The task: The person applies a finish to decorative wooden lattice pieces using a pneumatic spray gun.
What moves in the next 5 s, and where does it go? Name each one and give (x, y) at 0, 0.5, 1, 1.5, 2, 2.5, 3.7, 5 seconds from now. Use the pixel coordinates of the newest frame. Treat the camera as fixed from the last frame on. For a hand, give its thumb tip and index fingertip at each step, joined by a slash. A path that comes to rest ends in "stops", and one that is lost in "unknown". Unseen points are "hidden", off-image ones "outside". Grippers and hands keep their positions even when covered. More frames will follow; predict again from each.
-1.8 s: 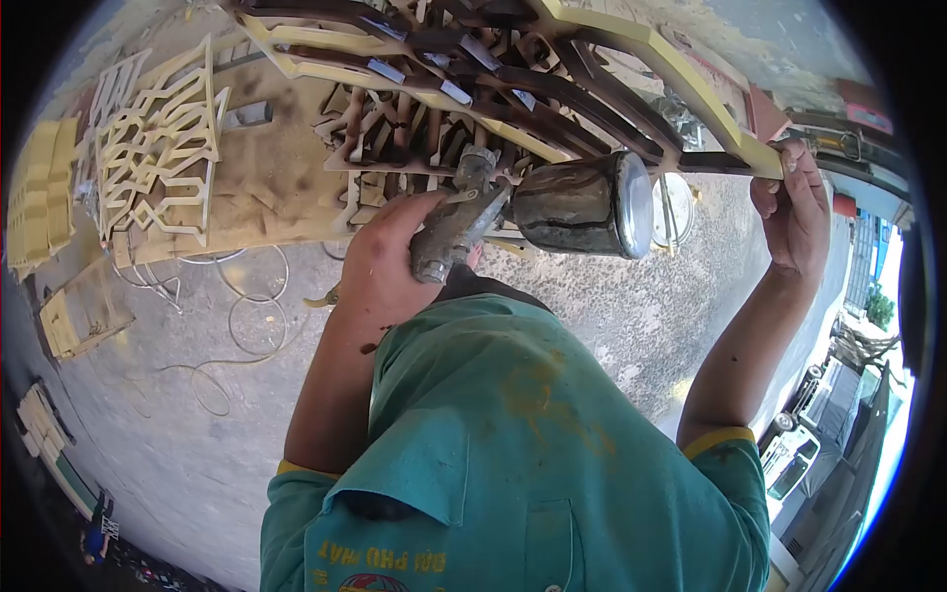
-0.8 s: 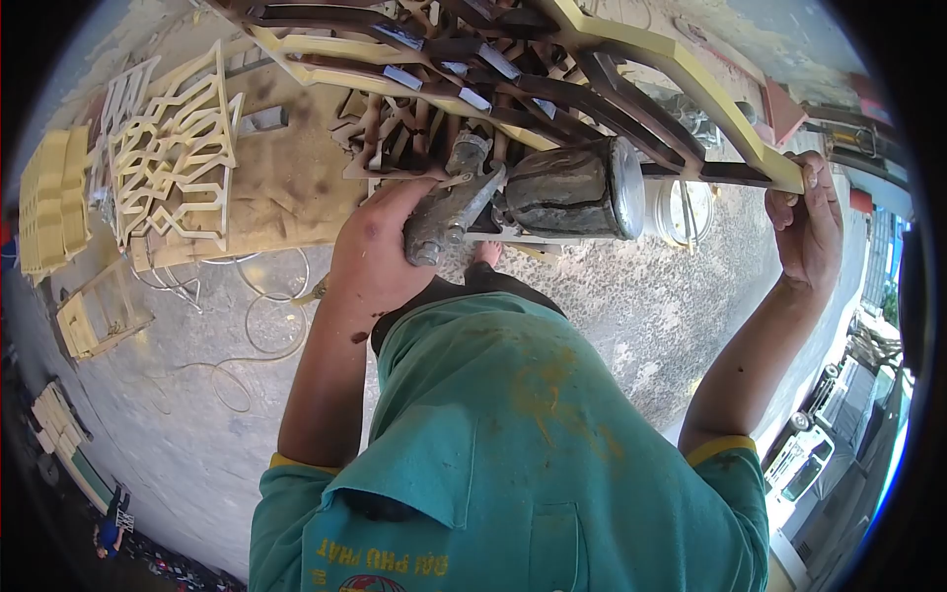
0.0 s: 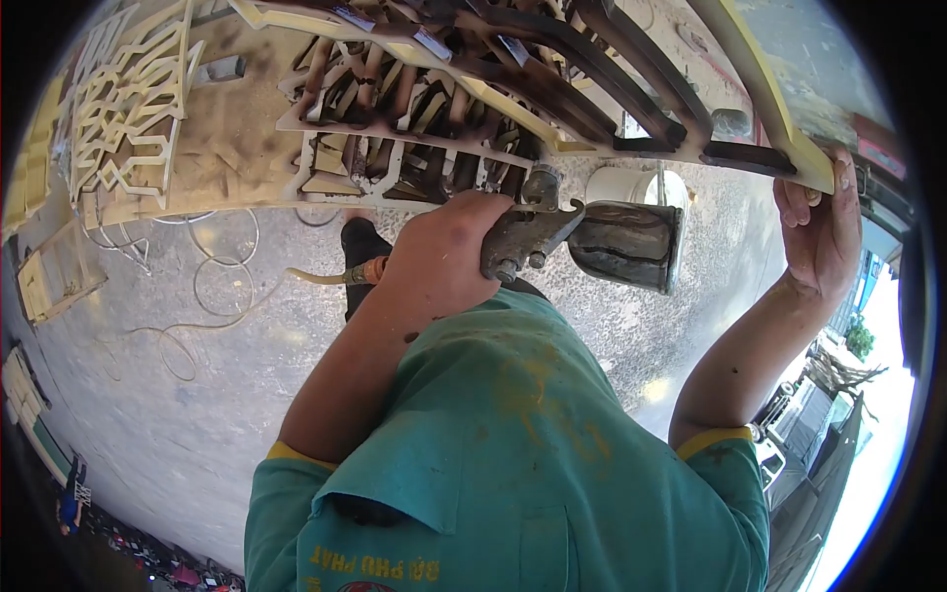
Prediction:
metal spray gun with paint cup: (567, 238) (573, 232) (593, 233) (578, 222) (568, 219) (572, 220) (549, 207) (518, 211)
brown and cream wooden lattice panel: (555, 49) (565, 59) (564, 56) (562, 57) (569, 54) (573, 58) (558, 50) (539, 40)
left hand: (495, 265)/(505, 201) (513, 255)/(516, 200) (515, 256)/(534, 193) (508, 246)/(521, 192) (506, 242)/(513, 194) (508, 243)/(516, 195) (482, 234)/(486, 179) (447, 243)/(450, 183)

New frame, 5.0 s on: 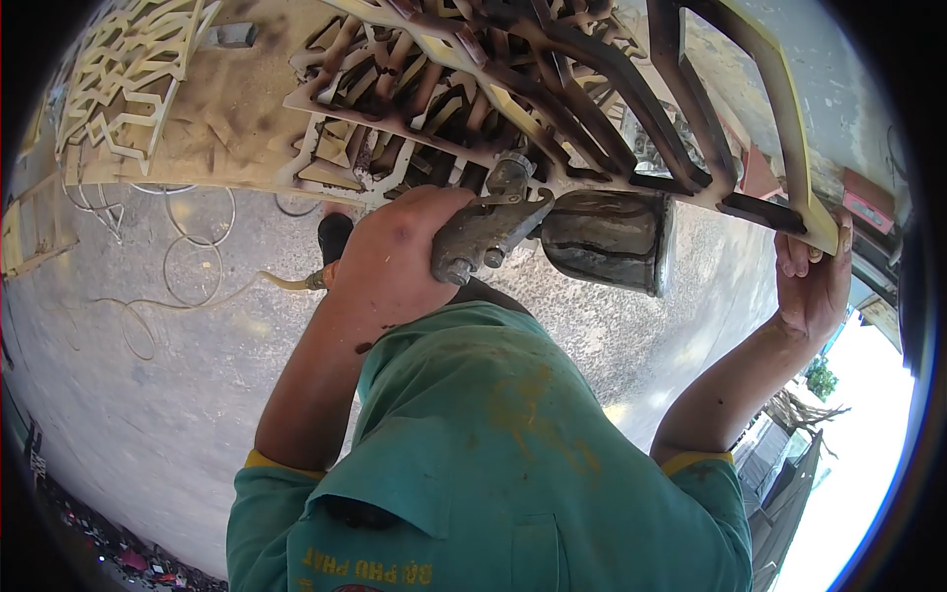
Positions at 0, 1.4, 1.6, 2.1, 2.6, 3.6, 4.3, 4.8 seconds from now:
metal spray gun with paint cup: (533, 232) (546, 257) (522, 235) (521, 227) (512, 207) (513, 218) (426, 144) (394, 105)
brown and cream wooden lattice panel: (580, 65) (571, 58) (572, 61) (570, 55) (569, 54) (565, 49) (527, 16) (527, 28)
left hand: (455, 256)/(467, 194) (466, 279)/(477, 219) (441, 260)/(451, 197) (439, 258)/(446, 195) (463, 247)/(434, 179) (443, 255)/(433, 192) (353, 182)/(347, 114) (307, 140)/(329, 80)
right hand: (850, 238)/(834, 209) (850, 242)/(836, 212) (847, 241)/(835, 211) (848, 243)/(836, 215) (847, 241)/(834, 210) (848, 239)/(833, 212) (849, 245)/(828, 230) (844, 252)/(823, 233)

